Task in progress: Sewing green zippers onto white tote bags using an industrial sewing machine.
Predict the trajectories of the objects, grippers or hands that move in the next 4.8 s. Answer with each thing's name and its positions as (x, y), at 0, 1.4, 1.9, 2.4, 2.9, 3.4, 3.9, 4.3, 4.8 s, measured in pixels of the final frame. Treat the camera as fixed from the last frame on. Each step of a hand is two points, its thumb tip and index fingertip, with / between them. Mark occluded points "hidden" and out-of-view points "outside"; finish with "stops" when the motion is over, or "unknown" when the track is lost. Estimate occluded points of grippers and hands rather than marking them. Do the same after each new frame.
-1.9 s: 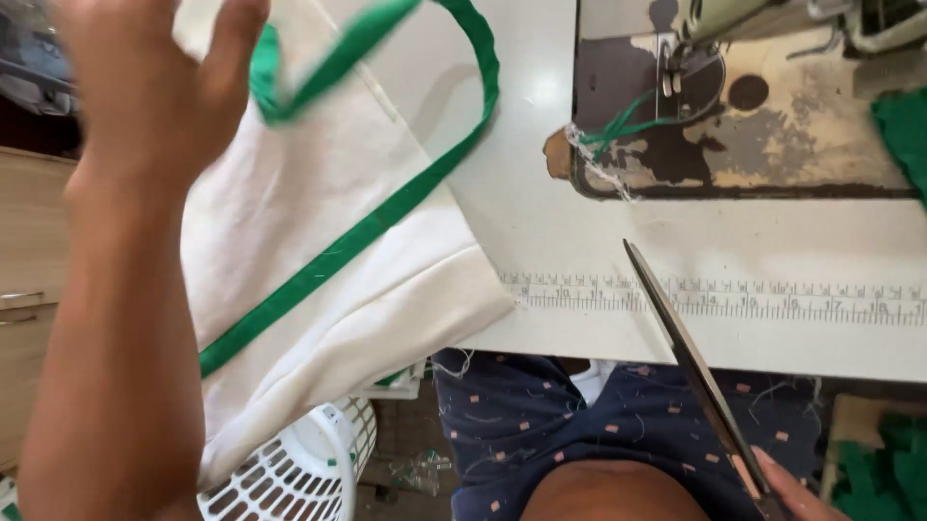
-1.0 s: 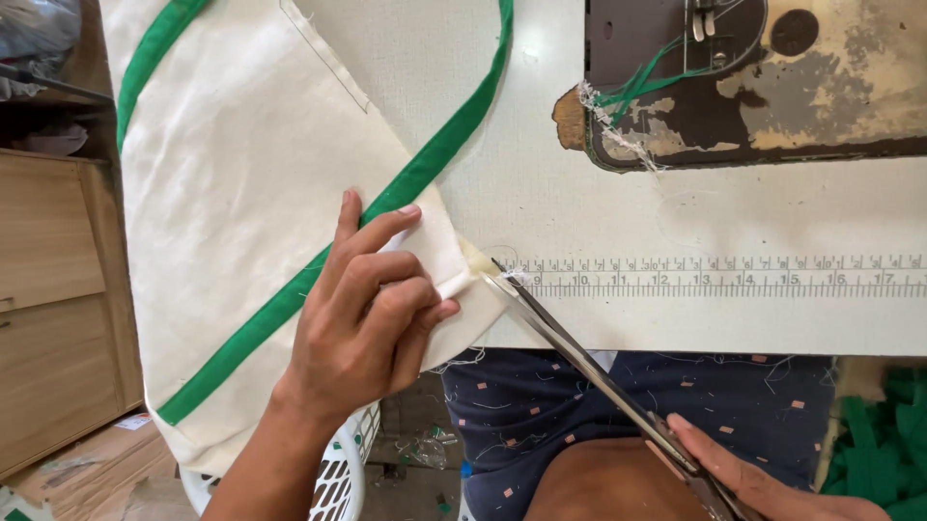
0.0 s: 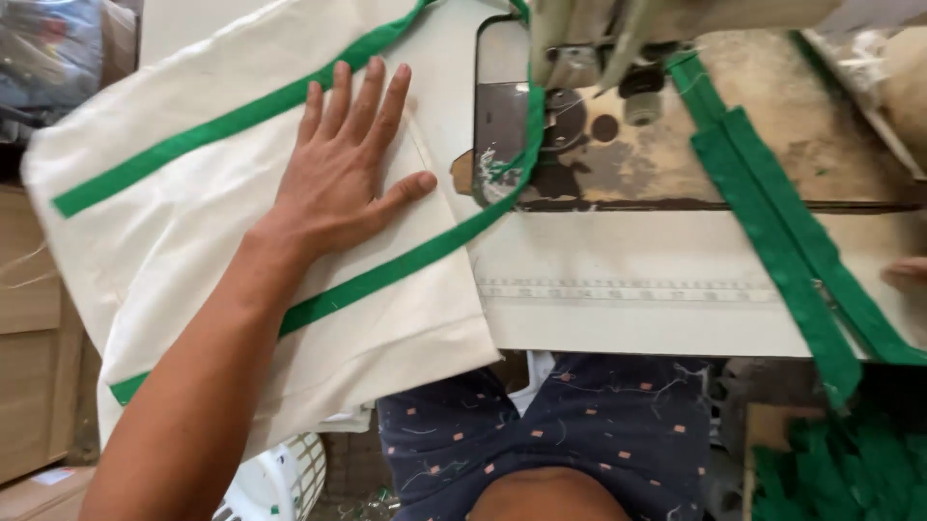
white tote bag with green handles: (261, 224) (262, 277) (172, 373) (318, 267) (264, 269) (247, 298) (303, 245) (349, 221) (365, 247)
large metal scissors: (876, 116) hidden hidden (870, 186) stops
left hand: (434, 177)/(405, 70) (169, 428)/(91, 434) outside (378, 266)/(349, 177) (403, 171)/(414, 124) (395, 233)/(329, 121) (468, 163)/(473, 71) (473, 128)/(503, 97) (395, 150)/(388, 147)
right hand: (903, 300)/(892, 255) (481, 354)/(372, 355) (337, 137)/(353, 27) (455, 244)/(492, 124) (383, 407)/(397, 302) (409, 271)/(430, 278) (622, 210)/(670, 146) (699, 124)/(682, 99) (509, 275)/(543, 158)

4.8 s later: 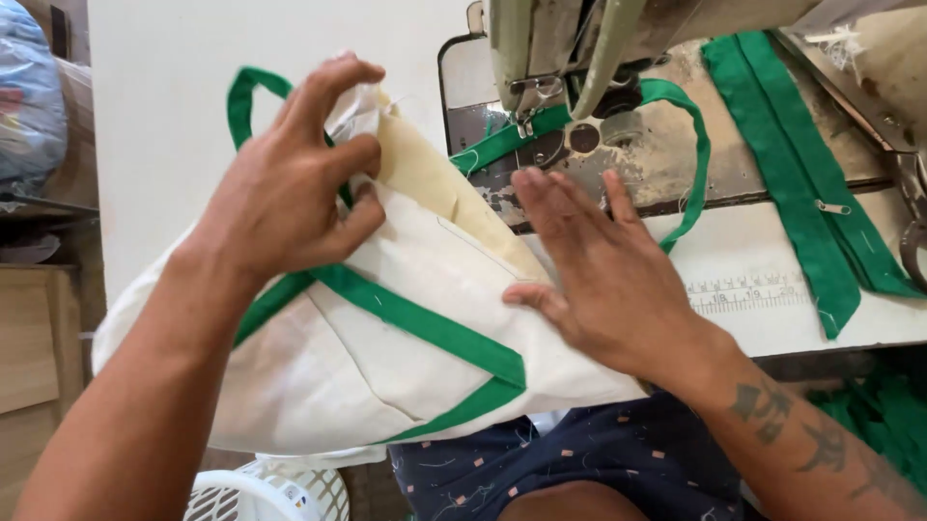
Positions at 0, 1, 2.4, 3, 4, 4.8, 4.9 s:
white tote bag with green handles: (348, 297) (349, 299) (279, 335) (284, 303) (331, 262) (337, 276) (333, 279)
left hand: (366, 191)/(358, 188) (342, 244)/(289, 255) (335, 178)/(349, 197) (441, 268)/(390, 159) (517, 273)/(486, 136) (438, 297)/(415, 274) (401, 241)/(396, 230)
right hand: (504, 302)/(523, 178) (418, 477)/(417, 339) (456, 417)/(424, 382) (471, 473)/(455, 382) (496, 274)/(514, 148) (475, 379)/(525, 305) (482, 371)/(524, 301)

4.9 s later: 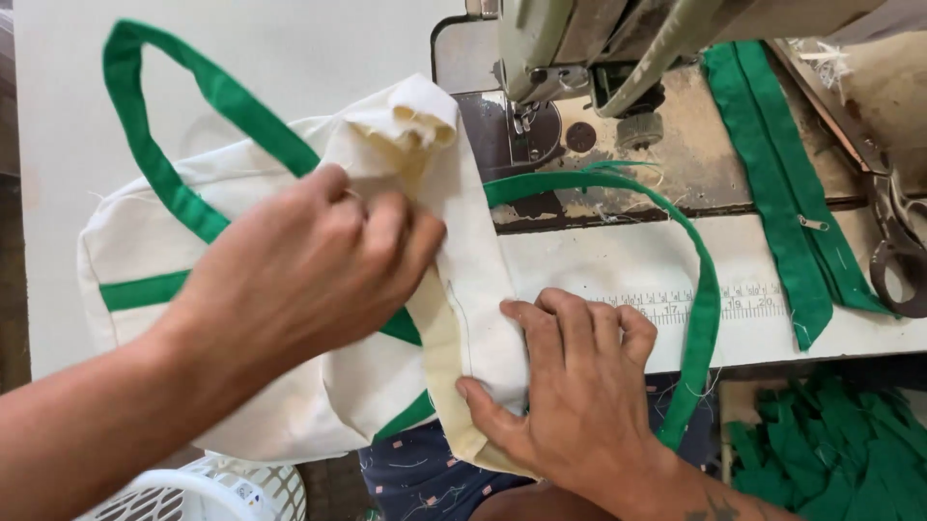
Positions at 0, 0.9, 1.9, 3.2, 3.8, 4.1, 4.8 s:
white tote bag with green handles: (304, 275) (314, 290) (319, 267) (304, 235) (283, 276) (320, 229) (350, 217)
left hand: (382, 236)/(376, 224) (477, 111)/(474, 110) (478, 159)/(457, 142) (467, 131)/(441, 156) (460, 261)/(426, 184) (506, 204)/(472, 126) (546, 191)/(507, 90)
right hand: (463, 380)/(511, 307) (548, 354)/(569, 307) (503, 313)/(547, 251) (510, 313)/(487, 291) (494, 314)/(502, 263) (510, 264)/(505, 171) (546, 258)/(538, 166)

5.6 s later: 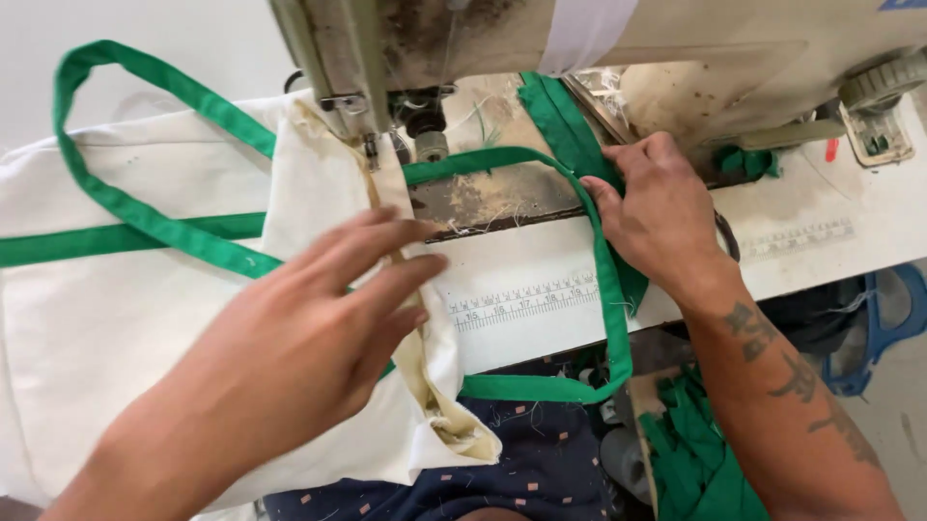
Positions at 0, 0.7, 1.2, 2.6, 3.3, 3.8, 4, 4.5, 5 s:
white tote bag with green handles: (217, 297) (197, 294) (196, 307) (221, 269) (202, 237) (197, 228) (198, 225) (190, 234) (189, 232)
green zipper panel: (587, 166) (450, 295) (453, 345) (366, 306) (371, 269) (373, 260) (373, 254) (368, 256) (362, 253)
left hand: (424, 318)/(447, 257) (413, 213)/(411, 173) (352, 246)/(288, 289) (374, 253)/(347, 183) (379, 240)/(356, 160) (389, 222)/(358, 160) (390, 222)/(356, 162) (383, 226)/(357, 168) (378, 224)/(365, 162)
right hand: (588, 179)/(611, 148) (444, 389)/(431, 281) (474, 431)/(449, 329) (418, 236)/(396, 194) (408, 245)/(435, 246) (402, 226)/(384, 170) (399, 229)/(382, 168) (411, 242)/(389, 172) (412, 245)/(386, 163)

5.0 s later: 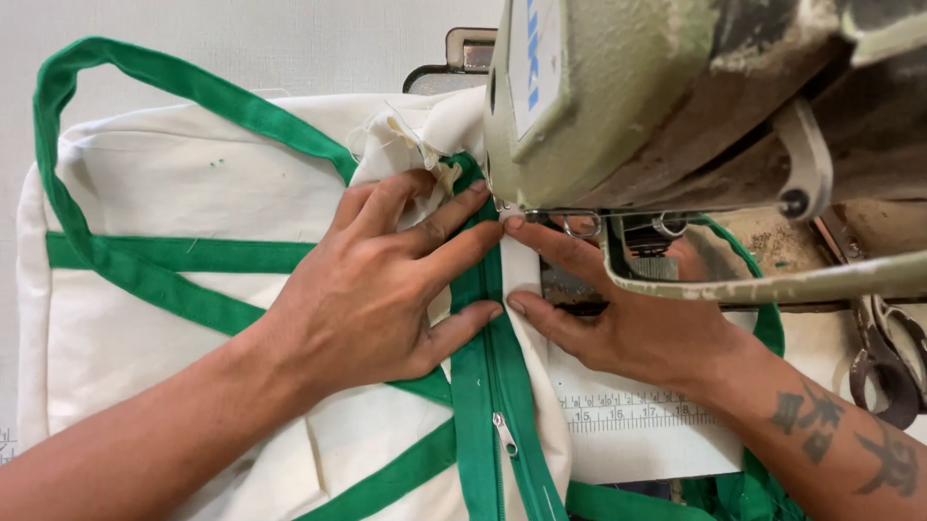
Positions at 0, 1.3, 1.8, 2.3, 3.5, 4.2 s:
white tote bag with green handles: (275, 311) (267, 340) (277, 338) (277, 345) (259, 348) (268, 391)
green zipper panel: (485, 362) (491, 374) (496, 367) (496, 359) (478, 363) (491, 393)
left hand: (502, 310)/(499, 223) (501, 313)/(501, 256) (502, 319)/(512, 257) (499, 319)/(510, 249) (482, 329)/(500, 253) (410, 442)/(453, 332)
right hand: (519, 311)/(516, 215) (527, 302)/(509, 247) (696, 168)/(586, 172) outside (574, 198)/(550, 165) (674, 282)/(685, 254)

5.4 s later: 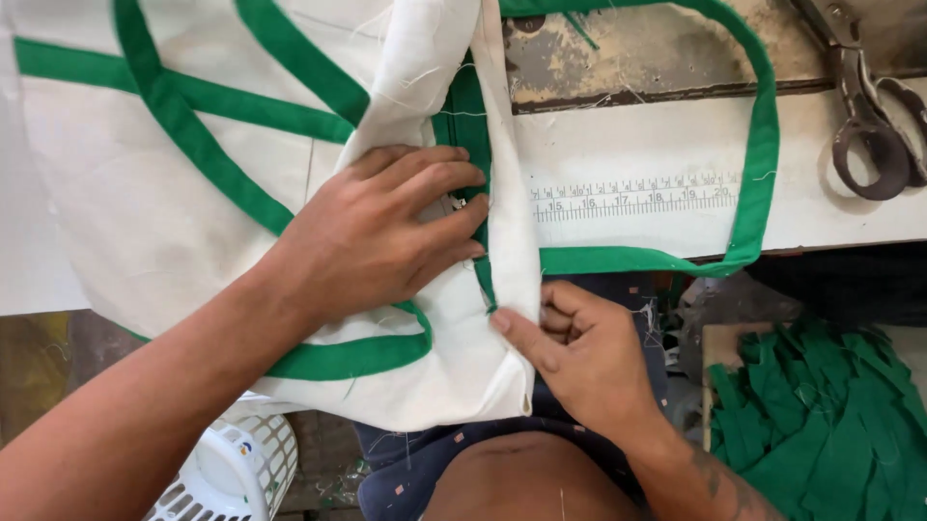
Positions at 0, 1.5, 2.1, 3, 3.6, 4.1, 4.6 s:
white tote bag with green handles: (275, 203) (274, 206) (276, 185) (289, 195) (292, 196) (305, 197) (317, 167)
green zipper panel: (466, 166) (465, 184) (469, 166) (450, 116) (454, 118) (442, 93) (434, 43)
left hand: (479, 246)/(480, 214) (445, 135)/(460, 122) (471, 187)/(480, 108) (434, 182)/(446, 84) (431, 116)/(432, 84) (428, 151)/(458, 88) (410, 120)/(450, 38)
right hand: (512, 315)/(552, 342) (527, 347)/(524, 362) (505, 350)/(533, 364) (481, 198)/(476, 63) (468, 211)/(464, 80) (468, 214)/(458, 103) (472, 161)/(457, 65)

